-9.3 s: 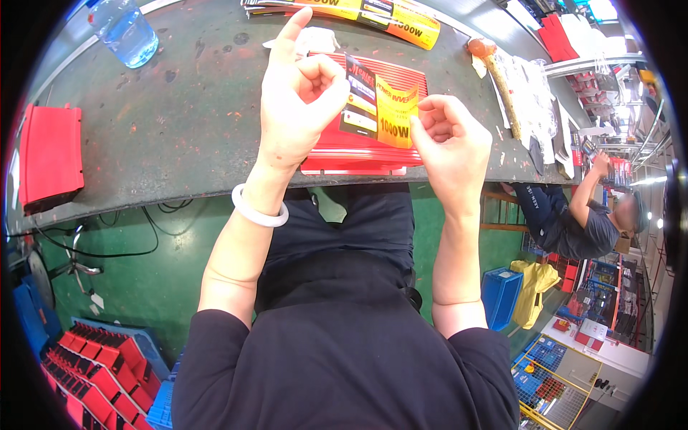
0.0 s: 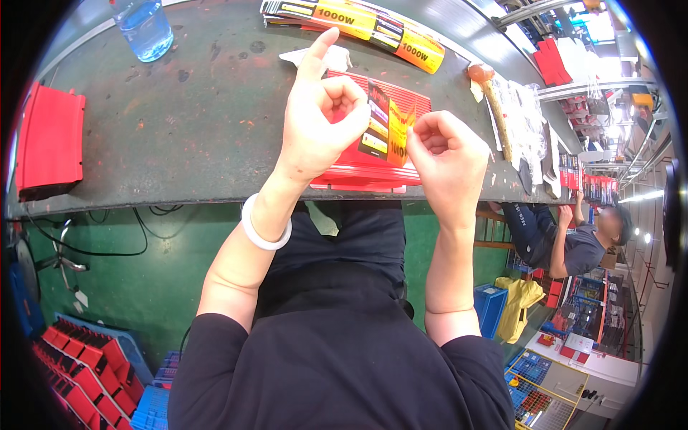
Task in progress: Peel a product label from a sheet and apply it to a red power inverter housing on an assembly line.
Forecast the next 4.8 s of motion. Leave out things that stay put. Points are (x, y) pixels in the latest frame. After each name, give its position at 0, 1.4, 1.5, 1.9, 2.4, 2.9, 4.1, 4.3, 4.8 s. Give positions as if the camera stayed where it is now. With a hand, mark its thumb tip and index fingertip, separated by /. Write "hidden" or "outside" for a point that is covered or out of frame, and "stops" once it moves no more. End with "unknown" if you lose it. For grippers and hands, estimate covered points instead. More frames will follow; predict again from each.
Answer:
left hand: (368, 111)/(332, 33) (379, 113)/(345, 38) (378, 113)/(345, 37) (374, 114)/(358, 49) (367, 112)/(336, 39) (364, 113)/(333, 38) (360, 111)/(329, 37) (361, 111)/(331, 37) (359, 118)/(326, 42)
right hand: (413, 135)/(419, 132) (418, 133)/(424, 131) (419, 133)/(425, 131) (421, 136)/(429, 132) (418, 160)/(428, 135) (410, 161)/(413, 132) (417, 146)/(426, 154) (415, 144)/(424, 152) (409, 144)/(414, 151)

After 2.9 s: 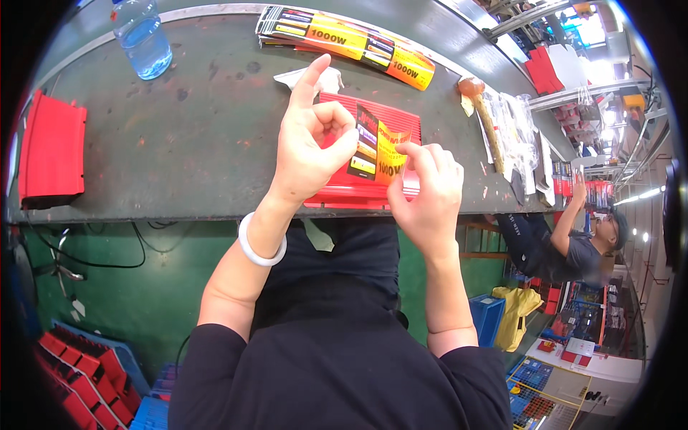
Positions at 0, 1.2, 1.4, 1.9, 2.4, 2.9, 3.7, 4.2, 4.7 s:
left hand: (355, 134)/(326, 60) (351, 132)/(322, 59) (353, 132)/(324, 59) (351, 139)/(319, 65) (345, 148)/(313, 71) (342, 148)/(305, 72) (340, 149)/(302, 72) (340, 147)/(302, 70) (345, 147)/(307, 69)
right hand: (401, 179)/(404, 151) (408, 164)/(416, 172) (405, 162)/(414, 170) (400, 163)/(404, 170) (391, 168)/(396, 173) (388, 171)/(392, 173) (382, 174)/(392, 180) (380, 173)/(390, 178) (386, 172)/(395, 179)

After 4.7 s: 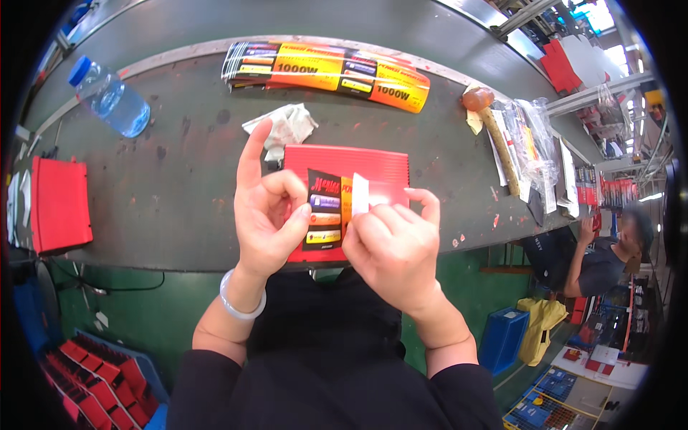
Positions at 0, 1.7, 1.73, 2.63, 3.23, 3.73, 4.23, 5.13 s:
yellow and black 1000W product label: (343, 210) (353, 214) (353, 214) (354, 208) (365, 160) (438, 160) (499, 188) (473, 163)
left hand: (308, 205)/(261, 122) (326, 196)/(284, 111) (326, 196)/(283, 110) (327, 195)/(282, 112) (261, 169)/(204, 81) (256, 152)/(211, 38) (432, 318)/(400, 165) (371, 169)/(375, 146)
right hand: (360, 226)/(367, 235) (379, 207)/(384, 212) (379, 206)/(385, 212) (387, 198)/(392, 208) (461, 176)/(460, 173) (500, 197)/(513, 185) (531, 195)/(534, 198) (534, 194)/(542, 180)

